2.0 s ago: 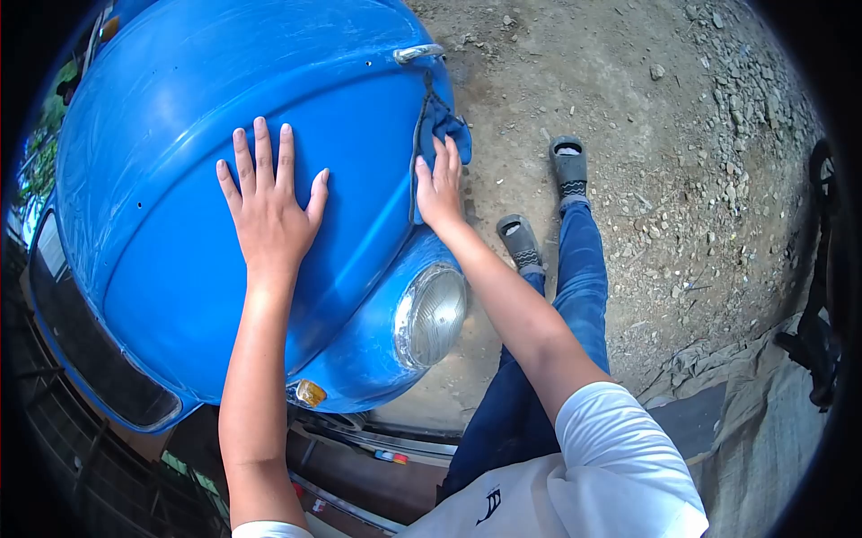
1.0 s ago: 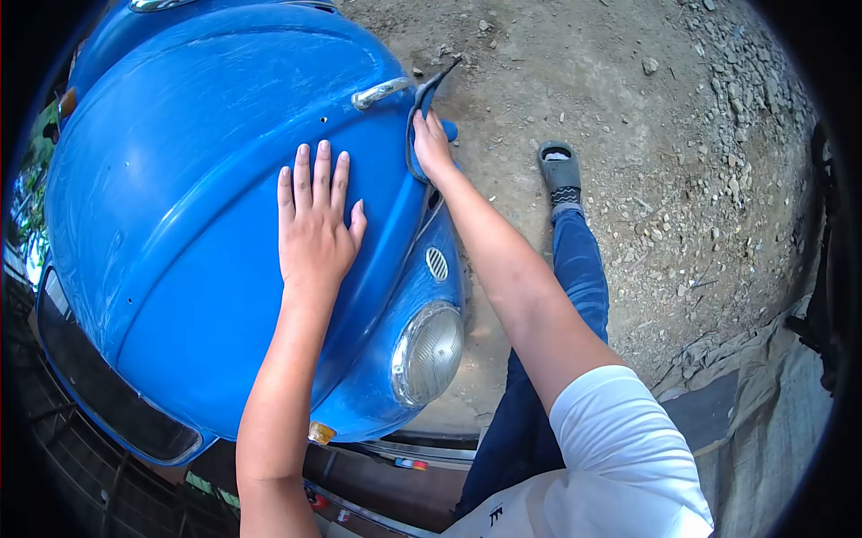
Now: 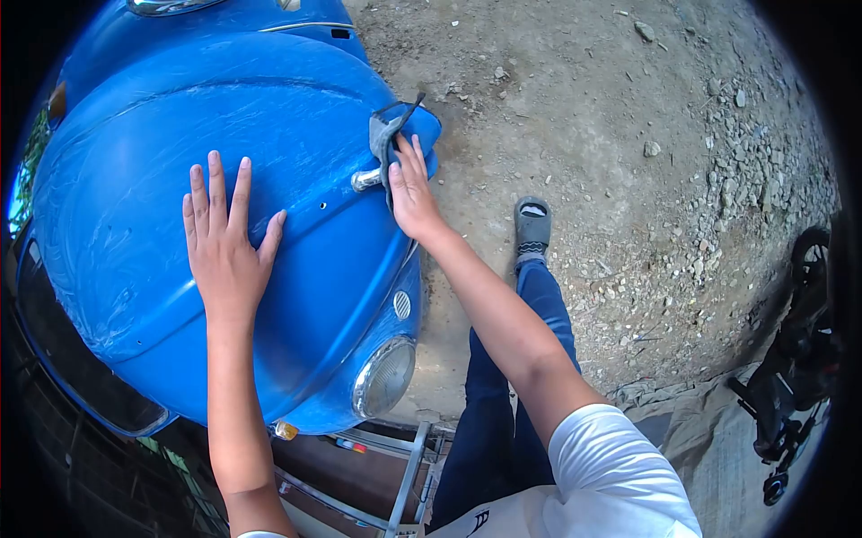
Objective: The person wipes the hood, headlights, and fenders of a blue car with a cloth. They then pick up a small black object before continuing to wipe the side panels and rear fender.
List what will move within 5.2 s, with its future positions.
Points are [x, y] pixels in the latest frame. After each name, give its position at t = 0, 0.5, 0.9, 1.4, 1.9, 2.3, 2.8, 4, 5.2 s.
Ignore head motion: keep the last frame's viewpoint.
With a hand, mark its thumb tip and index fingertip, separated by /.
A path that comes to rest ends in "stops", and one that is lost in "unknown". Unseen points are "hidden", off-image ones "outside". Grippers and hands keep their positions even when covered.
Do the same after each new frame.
blue-gray microfiber cloth: [401, 140] [401, 143] [377, 165] [352, 173] [375, 135] [374, 125] [227, 164] [110, 289] [78, 333]
left hand: [273, 209]/[243, 155] [262, 210]/[228, 158] [265, 206]/[226, 156] [232, 207]/[188, 168] unknown
right hand: [390, 164]/[386, 144] [380, 170]/[374, 145] [339, 204]/[333, 175] [319, 210]/[322, 185] [365, 94]/[391, 87] [345, 89]/[377, 77] [248, 241]/[222, 221] [143, 314]/[130, 312] [89, 353]/[83, 343]

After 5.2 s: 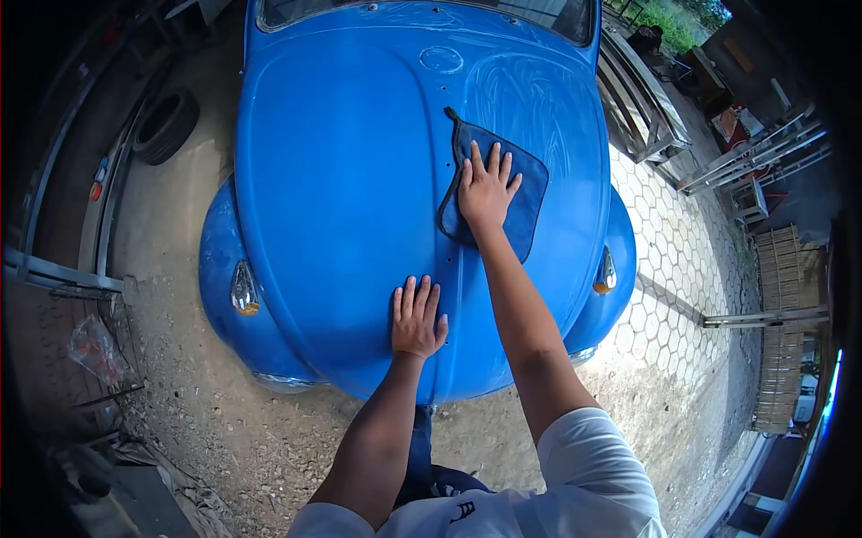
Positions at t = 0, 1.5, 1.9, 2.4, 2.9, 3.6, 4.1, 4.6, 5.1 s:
blue-gray microfiber cloth: [494, 188] [448, 94] [460, 92] [461, 73] [459, 68] [473, 95] [467, 91] [472, 95] [471, 99]
left hand: [443, 316]/[433, 286] [421, 112]/[398, 93] stops
right hand: [468, 162]/[477, 142] [410, 84]/[405, 66] [428, 75]/[425, 57] [431, 59]/[429, 46] [425, 67]/[418, 54] [444, 83]/[444, 67] [437, 77]/[440, 62] [442, 75]/[452, 57] [441, 75]/[448, 60]

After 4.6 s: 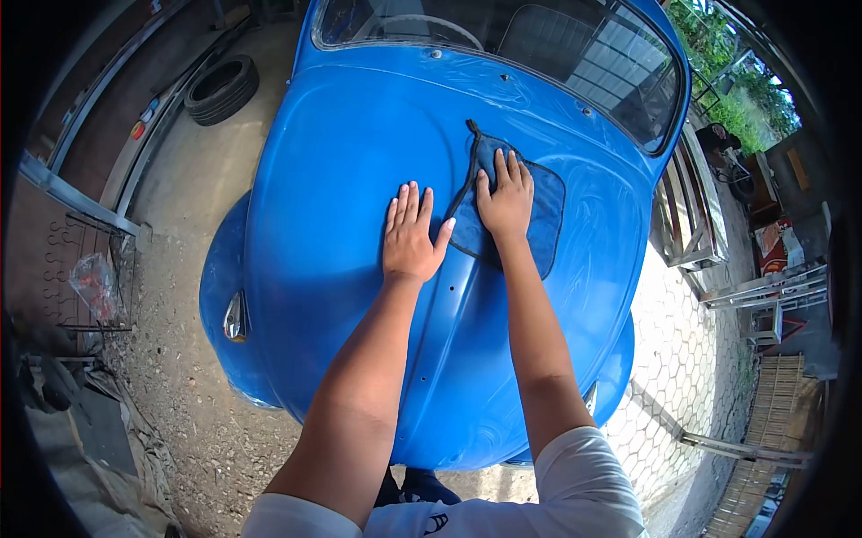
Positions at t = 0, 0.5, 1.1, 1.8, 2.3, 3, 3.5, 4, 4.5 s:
blue-gray microfiber cloth: [509, 204] [506, 210] [498, 180] [498, 213] [480, 385] [484, 441] [553, 397] [472, 456] [438, 457]
right hand: [483, 172]/[502, 151] [481, 172]/[496, 153] [470, 149]/[486, 132] [473, 184]/[486, 161] [447, 364]/[471, 332] [487, 441]/[499, 424] [563, 390]/[577, 371] [471, 465]/[480, 452] [438, 462]/[443, 448]

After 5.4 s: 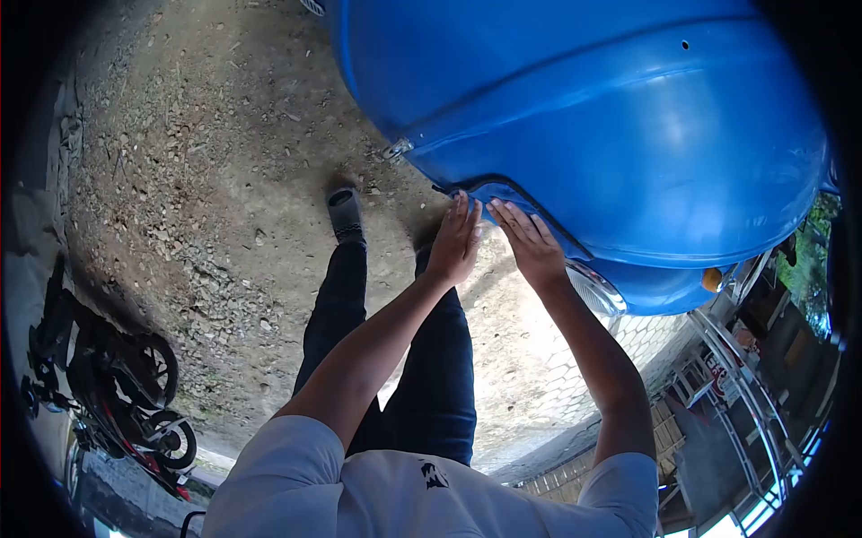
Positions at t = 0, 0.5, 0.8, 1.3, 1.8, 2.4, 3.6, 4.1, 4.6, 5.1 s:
blue-gray microfiber cloth: [496, 204] [462, 180] [443, 177] [427, 158] [388, 122] [449, 190] [487, 210] [492, 213] [554, 237] [693, 253]
left hand: [479, 229]/[477, 200] [427, 182]/[428, 168] [418, 207]/[433, 191] [391, 246]/[401, 233] [383, 246]/[392, 236] [375, 248]/[384, 239] [447, 241]/[454, 235] [406, 249]/[411, 241] [382, 260]/[387, 251] [547, 269]/[558, 229]
right hand: [517, 230]/[494, 205] [454, 193]/[429, 174] [427, 179]/[406, 167] [425, 168]/[405, 146] [396, 129]/[377, 107] [461, 196]/[440, 178] [505, 237]/[481, 214] [493, 238]/[479, 211] [552, 261]/[580, 240] [704, 256]/[722, 248]

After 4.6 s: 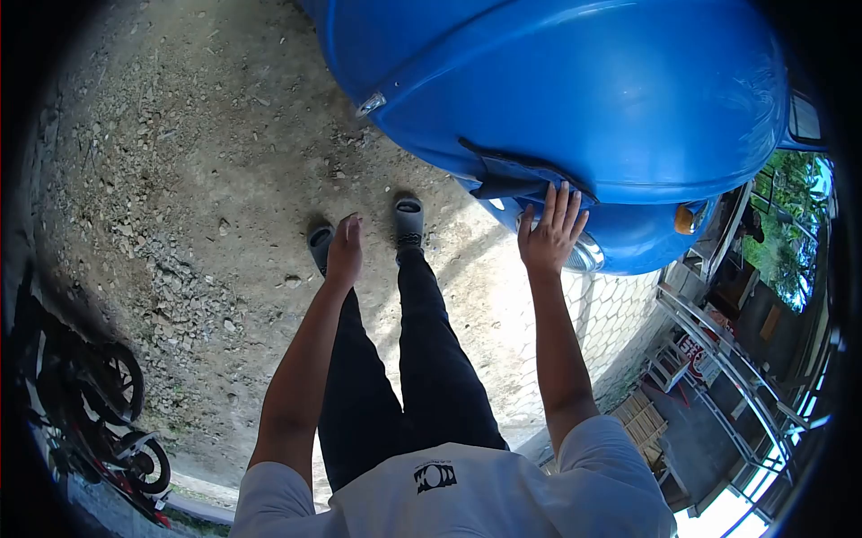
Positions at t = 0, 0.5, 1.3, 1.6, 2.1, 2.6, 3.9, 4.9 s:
blue-gray microfiber cloth: [525, 180] [662, 175] [667, 192] [740, 179] [735, 180] [715, 106] [766, 71] [766, 71]
left hand: [352, 221]/[356, 217] [528, 174]/[533, 138] [752, 198]/[760, 183] [766, 199]/[774, 170] [745, 193]/[745, 164] [721, 107]/[736, 80] unknown
right hand: [526, 205]/[551, 180] [673, 175]/[688, 172] [664, 186]/[678, 182] [753, 169]/[757, 167] [733, 172]/[741, 168] [700, 127]/[717, 121] [780, 80]/[781, 82] unknown

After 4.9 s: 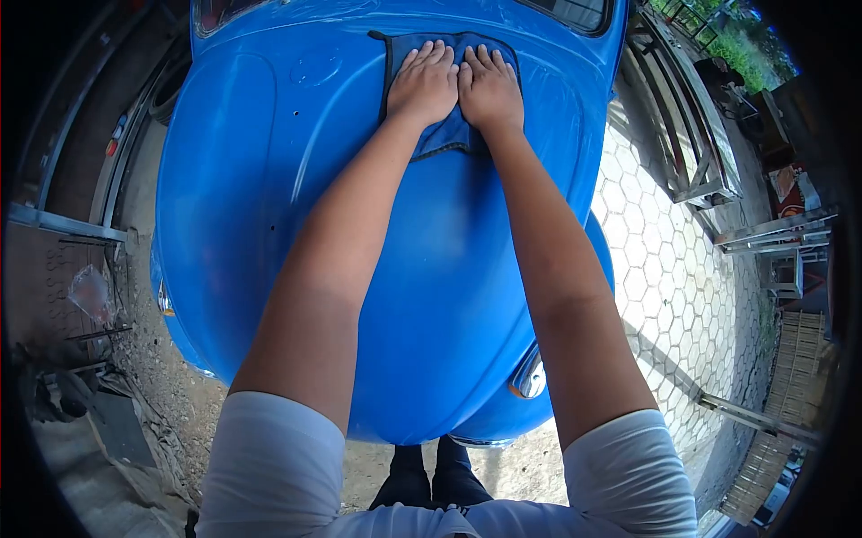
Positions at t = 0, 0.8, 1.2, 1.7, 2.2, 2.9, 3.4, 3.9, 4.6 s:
blue-gray microfiber cloth: [451, 91] [451, 375] [475, 380] [530, 302] [565, 228] [579, 150] [588, 87] [564, 74] [521, 58]
left hand: [455, 68]/[447, 47] [455, 376]/[455, 342] [482, 383]/[491, 353] [552, 299]/[560, 260] [575, 219]/[582, 180] [595, 137]/[592, 104] [589, 76]/[573, 51] [555, 64]/[524, 63] [503, 43]/[468, 46]
right hand: [464, 65]/[471, 46] [465, 370]/[483, 339] [489, 376]/[514, 349] [551, 293]/[566, 265] unknown

